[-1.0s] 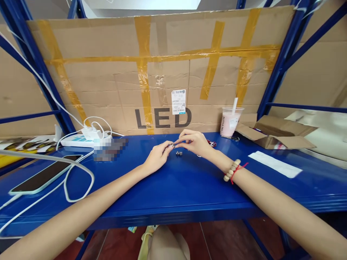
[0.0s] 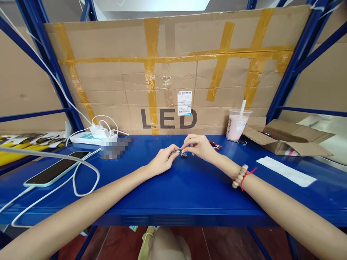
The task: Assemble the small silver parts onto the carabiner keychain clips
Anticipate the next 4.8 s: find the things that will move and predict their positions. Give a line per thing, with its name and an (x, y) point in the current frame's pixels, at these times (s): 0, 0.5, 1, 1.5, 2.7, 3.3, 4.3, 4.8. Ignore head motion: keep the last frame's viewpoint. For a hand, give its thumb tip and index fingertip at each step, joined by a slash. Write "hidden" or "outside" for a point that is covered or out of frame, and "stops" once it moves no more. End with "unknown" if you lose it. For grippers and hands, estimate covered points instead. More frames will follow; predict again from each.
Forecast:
right hand: (180, 149)/(181, 150) (176, 150)/(180, 152) (179, 148)/(180, 148) (179, 146)/(181, 149) (175, 148)/(185, 157) (178, 145)/(182, 153) (179, 149)/(179, 148) (178, 150)/(180, 149)

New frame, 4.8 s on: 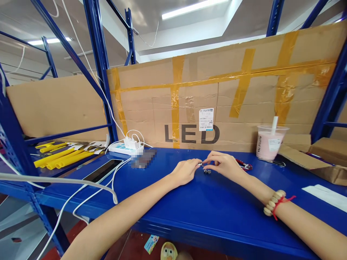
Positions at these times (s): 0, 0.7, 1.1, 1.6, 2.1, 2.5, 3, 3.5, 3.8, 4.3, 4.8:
right hand: (203, 165)/(204, 165) (204, 166)/(206, 166) (204, 165)/(205, 165) (203, 166)/(205, 167) (201, 166)/(203, 170) (197, 168)/(202, 174) (202, 157)/(202, 161) (201, 159)/(199, 160) (201, 159)/(200, 158) stops

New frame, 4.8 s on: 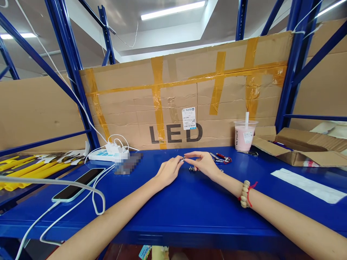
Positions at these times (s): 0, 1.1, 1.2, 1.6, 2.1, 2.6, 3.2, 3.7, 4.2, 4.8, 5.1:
dark metallic carabiner clip: (182, 160) (182, 161) (182, 161) (182, 160) (183, 162) (184, 166) (183, 165) (184, 164) (182, 160) (176, 155) (174, 155)
silver carabiner clip: (220, 170) (220, 170) (220, 170) (220, 170) (220, 170) (220, 170) (220, 170) (220, 170) (220, 170) (214, 171) (201, 169)
left hand: (182, 162)/(183, 162) (184, 163)/(183, 163) (184, 163)/(184, 163) (183, 162)/(184, 162) (184, 164)/(185, 169) (185, 166)/(187, 171) (184, 166)/(189, 166) (185, 166)/(189, 167) (182, 161)/(185, 161) (177, 154)/(178, 161) (177, 153)/(176, 162)
right hand: (184, 160)/(184, 157) (184, 160)/(184, 158) (184, 160)/(183, 158) (185, 160)/(183, 157) (185, 163)/(184, 161) (184, 166)/(185, 163) (184, 164)/(184, 158) (186, 165)/(185, 160) (200, 154)/(199, 155) (215, 174)/(214, 171) (202, 173)/(204, 173)

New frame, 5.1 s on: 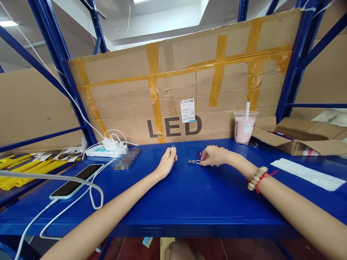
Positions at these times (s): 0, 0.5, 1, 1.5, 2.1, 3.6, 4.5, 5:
dark metallic carabiner clip: (173, 149) (172, 152) (170, 152) (173, 157) (173, 156) (176, 156) stops
silver carabiner clip: (200, 162) (196, 156) (199, 158) stops
small silver part: hidden (186, 156) (186, 156) (186, 156) (181, 160) (180, 151) hidden hidden
left hand: (176, 147)/(175, 155) (179, 151)/(175, 155) (176, 149)/(172, 154) (184, 154)/(174, 161) (179, 154)/(172, 161) (181, 156)/(177, 162) (186, 157)/(175, 164) (185, 157)/(175, 163)
right hand: (202, 165)/(203, 165) (198, 156)/(197, 157) (200, 150)/(201, 150) (185, 162)/(185, 160) (185, 165)/(181, 163) (183, 154)/(180, 152) (186, 158)/(188, 154) (186, 161)/(185, 157)

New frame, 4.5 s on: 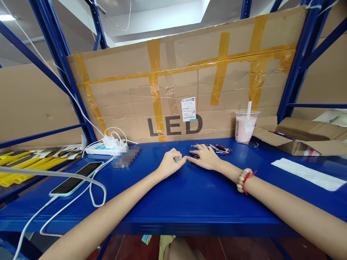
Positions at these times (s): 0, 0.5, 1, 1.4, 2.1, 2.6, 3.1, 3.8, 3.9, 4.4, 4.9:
dark metallic carabiner clip: (177, 159) (177, 158) (176, 156) (178, 157) (178, 157) (175, 154) stops
left hand: (187, 156)/(176, 163) (186, 156)/(175, 162) (185, 155)/(175, 159) (184, 159)/(179, 161) (183, 161)/(183, 161) (180, 154)/(175, 156) (178, 155)/(175, 156) (177, 154)/(174, 156) stops
right hand: (186, 157)/(189, 153) (187, 160)/(185, 156) (185, 158)/(185, 159) (182, 153)/(181, 154) (181, 156)/(179, 156) (196, 144)/(196, 139) (189, 153)/(188, 146) (189, 153)/(183, 148) (189, 153)/(184, 149) (192, 153)/(186, 149) (189, 144)/(185, 143)

